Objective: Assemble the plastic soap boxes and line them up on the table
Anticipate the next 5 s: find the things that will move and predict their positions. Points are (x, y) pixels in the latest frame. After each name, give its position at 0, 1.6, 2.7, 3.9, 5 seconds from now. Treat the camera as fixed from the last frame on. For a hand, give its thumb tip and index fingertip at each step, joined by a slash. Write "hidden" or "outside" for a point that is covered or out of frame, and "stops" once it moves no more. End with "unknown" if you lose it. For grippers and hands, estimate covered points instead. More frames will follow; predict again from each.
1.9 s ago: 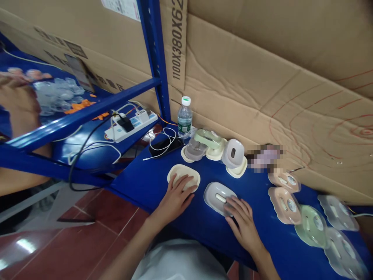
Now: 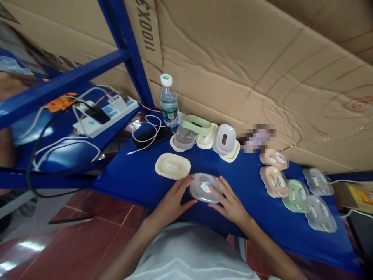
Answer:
gray soap box with cream base: (205, 189) hidden (298, 171) stops
clear lid with sticker: (205, 187) hidden (298, 170) stops
cream soap box base: (173, 166) (173, 166) (187, 178) (189, 176) (188, 173)
gray slotted soap tray: (224, 139) (224, 139) (200, 172) (189, 174) (189, 171)
left hand: (193, 198)/(195, 178) (196, 189)/(202, 185) (183, 186)/(187, 171) (179, 185)/(183, 180) (180, 183)/(184, 178)

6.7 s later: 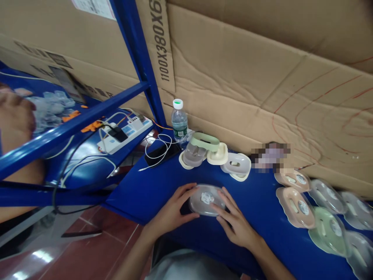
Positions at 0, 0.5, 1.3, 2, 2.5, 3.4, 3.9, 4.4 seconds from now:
clear lid with sticker: hidden hidden hidden hidden hidden (189, 145) (188, 135) (167, 187)
left hand: (196, 214)/(199, 189) (196, 215)/(199, 191) (186, 164)/(187, 151) (198, 213)/(201, 190) (184, 171)/(184, 156) (189, 151)/(190, 140) (180, 154)/(184, 145) (169, 207)/(177, 200)
right hand: (220, 217)/(210, 204) (219, 216)/(211, 204) (222, 215)/(216, 203) (218, 215)/(212, 200) (219, 214)/(213, 200) (222, 214)/(216, 200) stops

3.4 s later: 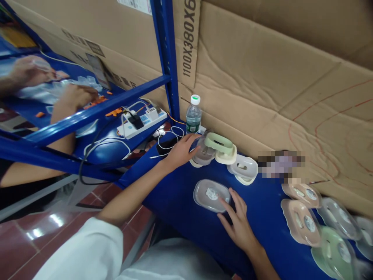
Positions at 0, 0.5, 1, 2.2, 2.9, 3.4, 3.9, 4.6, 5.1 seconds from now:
gray slotted soap tray: (212, 195) (212, 196) (212, 195) (261, 214) (352, 221) (352, 218) stops
clear lid with sticker: (212, 194) (212, 194) (212, 194) (262, 213) (353, 220) (354, 217) stops
gray slotted soap tray: (243, 166) (243, 166) (243, 166) (243, 166) (243, 166) (243, 166) (244, 178) (252, 205) (217, 205)
cream soap box base: (226, 156) (226, 156) (226, 156) (226, 156) (226, 156) (226, 156) (226, 156) (216, 193) (216, 209)
clear lid with sticker: (199, 141) (201, 131) (174, 178) (179, 175) (184, 180) (184, 178) (180, 174) stops
left hand: (199, 147)/(201, 136) (191, 148)/(196, 140) (173, 196)/(182, 191) (189, 197)/(198, 188) (188, 194)/(194, 182) (188, 193)/(192, 180) (202, 190)/(213, 176) (210, 210)/(212, 205) (203, 219)/(212, 205)
right hand: (222, 213)/(219, 198) (224, 213)/(221, 199) (221, 215)/(220, 198) (261, 234)/(280, 221) (331, 219)/(371, 227) (275, 193)/(281, 181) (251, 196)/(243, 187) (251, 224)/(248, 211) (221, 224)/(212, 218)

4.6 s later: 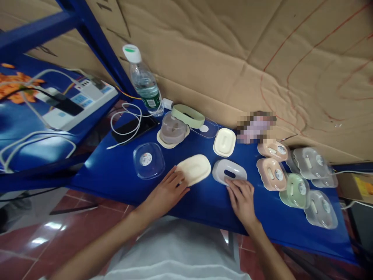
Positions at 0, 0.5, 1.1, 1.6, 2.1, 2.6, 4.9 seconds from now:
gray slotted soap tray: (230, 173) (195, 181) (193, 181) (193, 181) (191, 181) (189, 184) (192, 186)
cream soap box base: (193, 170) (194, 185) (193, 183) hidden hidden hidden hidden
clear lid with sticker: (206, 129) (206, 129) (205, 131) (201, 172) (192, 182) (189, 184) (193, 185)
left hand: (188, 187)/(190, 182) (183, 197)/(189, 182) (183, 196)/(183, 174) (183, 195)/(180, 167) (185, 200)/(185, 170) (184, 199)/(184, 173) (187, 205)/(188, 183)
right hand: (229, 188)/(225, 179) (200, 197)/(191, 193) (206, 139)/(204, 141) (215, 163)/(210, 157) (203, 174)/(196, 166) (195, 179)/(190, 167) unknown

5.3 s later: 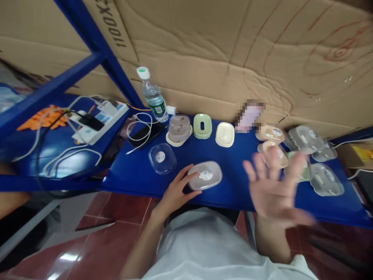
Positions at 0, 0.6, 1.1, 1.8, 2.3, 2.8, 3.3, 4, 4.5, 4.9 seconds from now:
gray slotted soap tray: (205, 176) (219, 171) (333, 173) (288, 146) stops
clear lid with sticker: (205, 175) (221, 169) (335, 172) (289, 144) stops
clear lid with sticker: (163, 159) (163, 159) (173, 164) (188, 168) (196, 165) (197, 162) (189, 163) (179, 160) (178, 160) (183, 159)
cream soap box base: (225, 135) (225, 135) (225, 135) (225, 135) (224, 134) (220, 146) (219, 146) (213, 152) stops
left hand: (199, 191)/(199, 172) (198, 186)/(194, 162) (179, 182)/(178, 170) (178, 177)/(184, 165) (190, 174)/(193, 164) (190, 170)/(193, 159) (186, 174)/(184, 158) (174, 172)/(177, 159) (173, 171)/(173, 160) (182, 172)/(182, 160)
right hand: (219, 194)/(230, 162) (226, 184)/(229, 163) (317, 178)/(353, 176) (277, 153)/(310, 140) (214, 152)/(215, 143) (233, 149)/(232, 138) (220, 158)/(215, 151) (210, 143)/(207, 131) (225, 142)/(220, 135) (235, 153)/(230, 154)

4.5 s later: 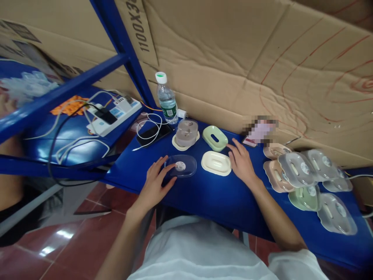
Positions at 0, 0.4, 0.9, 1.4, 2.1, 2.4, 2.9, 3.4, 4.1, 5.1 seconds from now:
clear lid with sticker: (181, 166) (186, 164) (187, 162) (208, 164) (202, 174) (200, 176) (202, 176) (202, 175) (204, 172) (206, 177)
cream soap box base: (216, 163) (216, 163) (216, 163) (208, 169) (203, 176) (201, 177) (203, 178) stops
left hand: (174, 176)/(176, 165) (182, 178)/(185, 166) (184, 174)/(185, 160) (203, 179)/(204, 166) (196, 187)/(201, 172) (193, 189)/(198, 173) (195, 190)/(200, 170) (195, 189)/(199, 169) (198, 186)/(202, 169) (198, 187)/(201, 172)
right hand: (230, 154)/(226, 146) (239, 168)/(233, 168) (238, 170)/(232, 165) (218, 182)/(222, 161) (212, 186)/(205, 174) (211, 188)/(203, 177) (214, 188)/(206, 177) (211, 189)/(203, 178) (213, 186)/(208, 172) (264, 140)/(248, 130)

